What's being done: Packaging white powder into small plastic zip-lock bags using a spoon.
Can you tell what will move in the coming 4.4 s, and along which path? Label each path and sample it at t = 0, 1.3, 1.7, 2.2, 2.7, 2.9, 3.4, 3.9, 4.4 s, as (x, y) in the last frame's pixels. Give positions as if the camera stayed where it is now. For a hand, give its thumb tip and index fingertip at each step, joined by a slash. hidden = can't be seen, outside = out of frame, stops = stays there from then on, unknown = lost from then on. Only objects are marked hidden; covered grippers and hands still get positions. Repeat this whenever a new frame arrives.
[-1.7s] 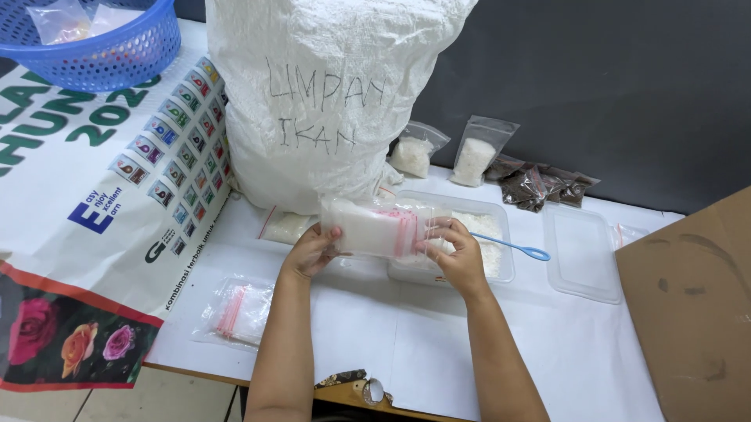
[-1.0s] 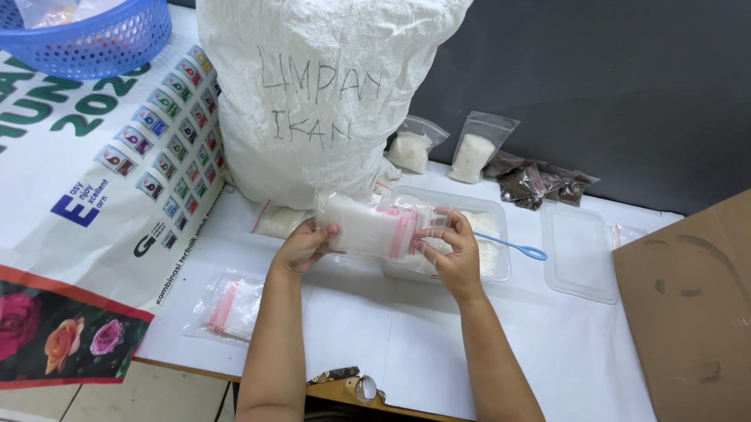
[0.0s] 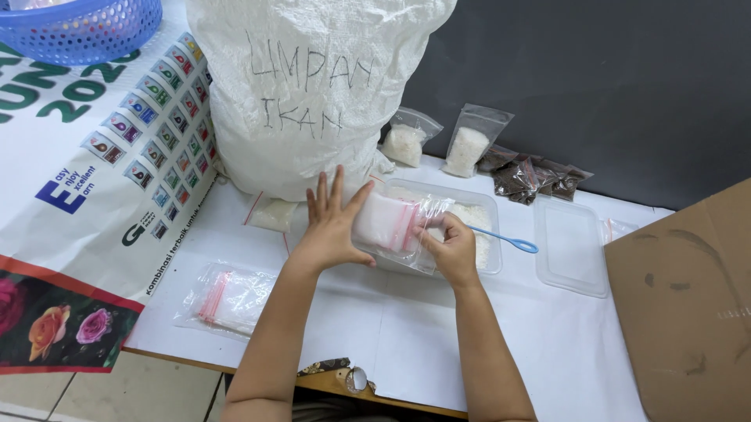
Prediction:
clear pack of red-striped zip-lock bags: (387, 223) (396, 228) (390, 229) (385, 226) (383, 225) (382, 227) (399, 196) (383, 203) (379, 207)
left hand: (374, 269)/(371, 185) (400, 270)/(401, 184) (401, 271)/(405, 187) (402, 270)/(408, 187) (404, 271)/(415, 195) (407, 275)/(403, 192) (411, 240)/(311, 191) (391, 207)/(374, 192) (390, 214)/(372, 196)
right hand: (413, 230)/(421, 226) (398, 236)/(419, 201) (396, 240)/(412, 211) (388, 242)/(401, 202) (394, 237)/(401, 210) (396, 236)/(411, 211) (438, 214)/(455, 198) (413, 219)/(432, 196) (420, 215)/(433, 205)

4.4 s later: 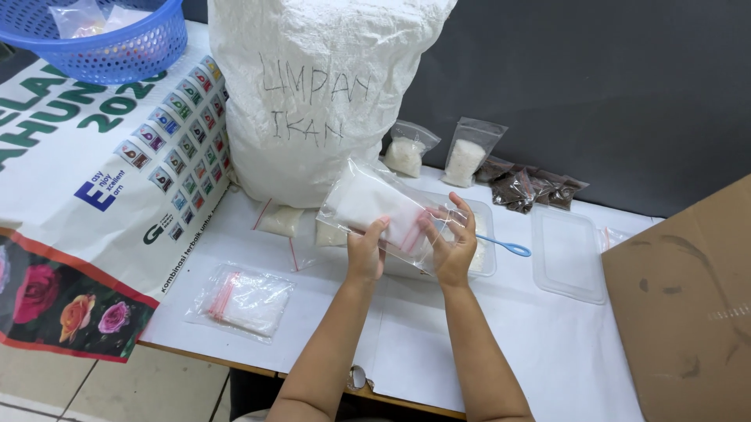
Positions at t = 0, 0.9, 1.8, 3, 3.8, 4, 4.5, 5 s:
clear pack of red-striped zip-lock bags: (380, 211) (381, 214) (316, 227) (255, 250) stops
small clear zip-lock bag: hidden hidden (450, 217) (443, 195) (434, 196) (433, 216) (425, 192) (422, 192)
left hand: (390, 219)/(375, 203) (381, 211)/(371, 200) (306, 224)/(295, 227) (441, 223)/(437, 211) (435, 224)/(434, 221) (431, 221)/(432, 217) (425, 215)/(428, 212) (427, 214)/(426, 209)
right hand: (418, 219)/(431, 210) (429, 219)/(431, 219) (479, 211)/(470, 210) (459, 205)/(454, 209) (453, 208)/(450, 212) (447, 209)/(445, 211) (432, 217)/(430, 207) (426, 217)/(428, 206)

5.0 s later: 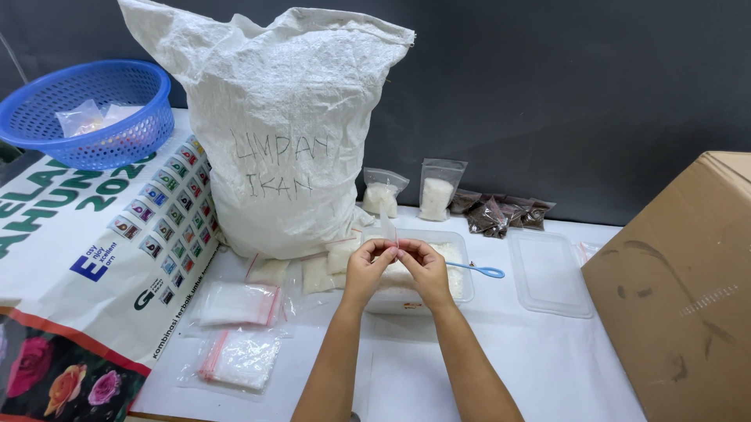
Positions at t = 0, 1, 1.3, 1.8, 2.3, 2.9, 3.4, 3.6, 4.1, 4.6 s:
small clear zip-lock bag: (388, 229) (387, 237) (388, 239) (399, 251) (395, 246) (401, 247) (399, 228) (399, 227) (392, 262) (394, 268)
left hand: (395, 248)/(395, 244) (396, 250)/(398, 247) (394, 250)/(397, 249) (391, 254)/(394, 257) (395, 257)/(396, 257) (400, 259)/(399, 260) (397, 265)/(409, 251) (391, 265)/(404, 239) (400, 264)/(397, 244) (408, 276)/(402, 250)
right hand: (396, 251)/(397, 241) (393, 258)/(399, 243) (394, 261)/(399, 245) (406, 256)/(413, 253) (406, 256)/(400, 249) (408, 252)/(408, 241) (405, 253)/(412, 244) (399, 254)/(409, 249) (383, 275)/(388, 269) (385, 278)/(391, 276)

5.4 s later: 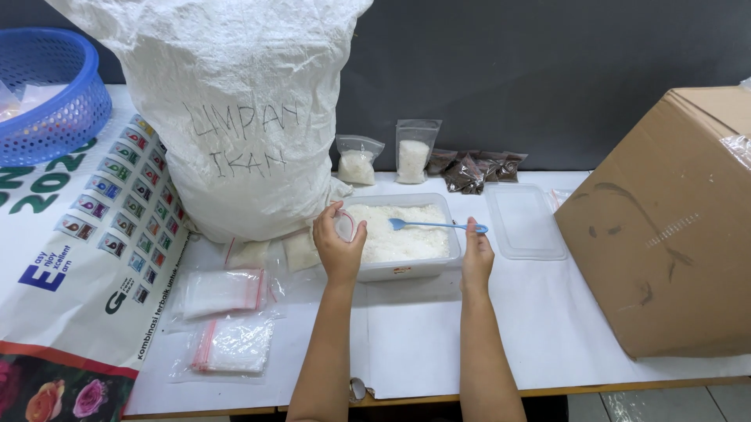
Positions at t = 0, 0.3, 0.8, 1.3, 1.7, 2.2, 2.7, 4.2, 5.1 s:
small clear zip-lock bag: (344, 226) (345, 229) (347, 228) (349, 228) (350, 229) (349, 228) (351, 228) (359, 230) (355, 233)
long blue plastic spoon: (438, 225) (444, 227) (451, 231) (436, 232) (444, 231) (440, 232) (447, 229) (393, 233) (461, 233)
left hand: (364, 223)/(340, 205) (365, 226)/(343, 207) (367, 227)/(345, 207) (369, 228)/(349, 207) (369, 228)/(349, 208) (369, 228)/(351, 207) (373, 231)/(354, 208) (380, 238)/(361, 205) (368, 235)/(358, 214)
right hand: (472, 223)/(471, 221) (475, 229)/(469, 224) (482, 234)/(467, 236) (460, 233)/(446, 236) (471, 233)/(482, 224) (468, 233)/(471, 231) (478, 235)/(483, 233) (412, 227)/(419, 217) (513, 233)/(496, 233)

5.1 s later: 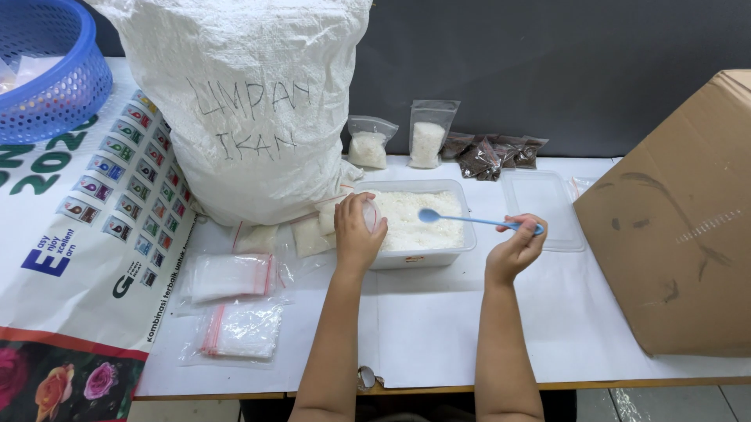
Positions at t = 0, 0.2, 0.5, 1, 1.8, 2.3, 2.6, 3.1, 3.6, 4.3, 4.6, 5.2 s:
long blue plastic spoon: (480, 220) (475, 222) (446, 221) (461, 219) (469, 218) (458, 212) (447, 217) (419, 223) (418, 223) (432, 223) (459, 211) (440, 219)
left hand: (382, 220)/(371, 198) (382, 220)/(371, 198) (382, 220)/(372, 199) (384, 220)/(372, 198) (385, 221)/(372, 194) (388, 225)/(376, 195) (389, 226)/(377, 193) (405, 235)/(378, 195) (406, 236)/(377, 196) (404, 232)/(376, 196) stops
right hand: (536, 221)/(517, 221) (518, 211)/(503, 217) (481, 210)/(467, 219) (503, 211)/(488, 214) (523, 213)/(506, 213) (509, 212)/(495, 214) (495, 212)/(482, 215) (455, 218)/(445, 223) (452, 222)/(444, 223) (474, 223)/(461, 224) (514, 217)/(497, 218) (476, 213)/(464, 221)

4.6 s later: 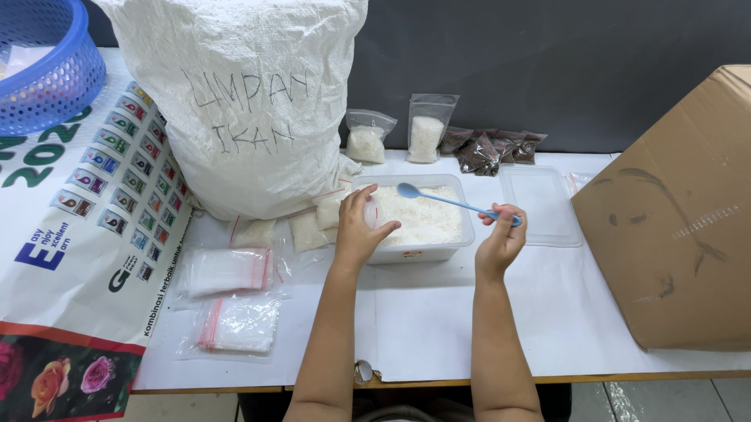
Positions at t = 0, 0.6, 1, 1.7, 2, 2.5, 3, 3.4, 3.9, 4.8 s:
small clear zip-lock bag: (371, 213) (371, 213) (371, 212) (372, 212) (372, 212) (371, 212) (373, 214) (370, 213) (368, 211) (382, 177)
long blue plastic spoon: (458, 204) (439, 212) (444, 211) (459, 209) (459, 210) (440, 211) (427, 218) (416, 223) (417, 217) (461, 195)
left hand: (401, 224)/(375, 188) (401, 224)/(375, 188) (404, 225)/(375, 187) (404, 225)/(376, 187) (406, 226)/(376, 187) (409, 229)/(376, 187) (409, 230)/(376, 189) (405, 229)/(372, 185) (379, 225)/(364, 180) (387, 196)/(378, 150)
right hand: (513, 210)/(495, 211) (474, 206)/(462, 214) (483, 206)/(470, 210) (509, 205)/(492, 207) (509, 206)/(492, 209) (490, 207)/(474, 211) (473, 210)/(457, 218) (453, 236)/(440, 231) (459, 221)/(442, 222) (526, 209)/(499, 203)

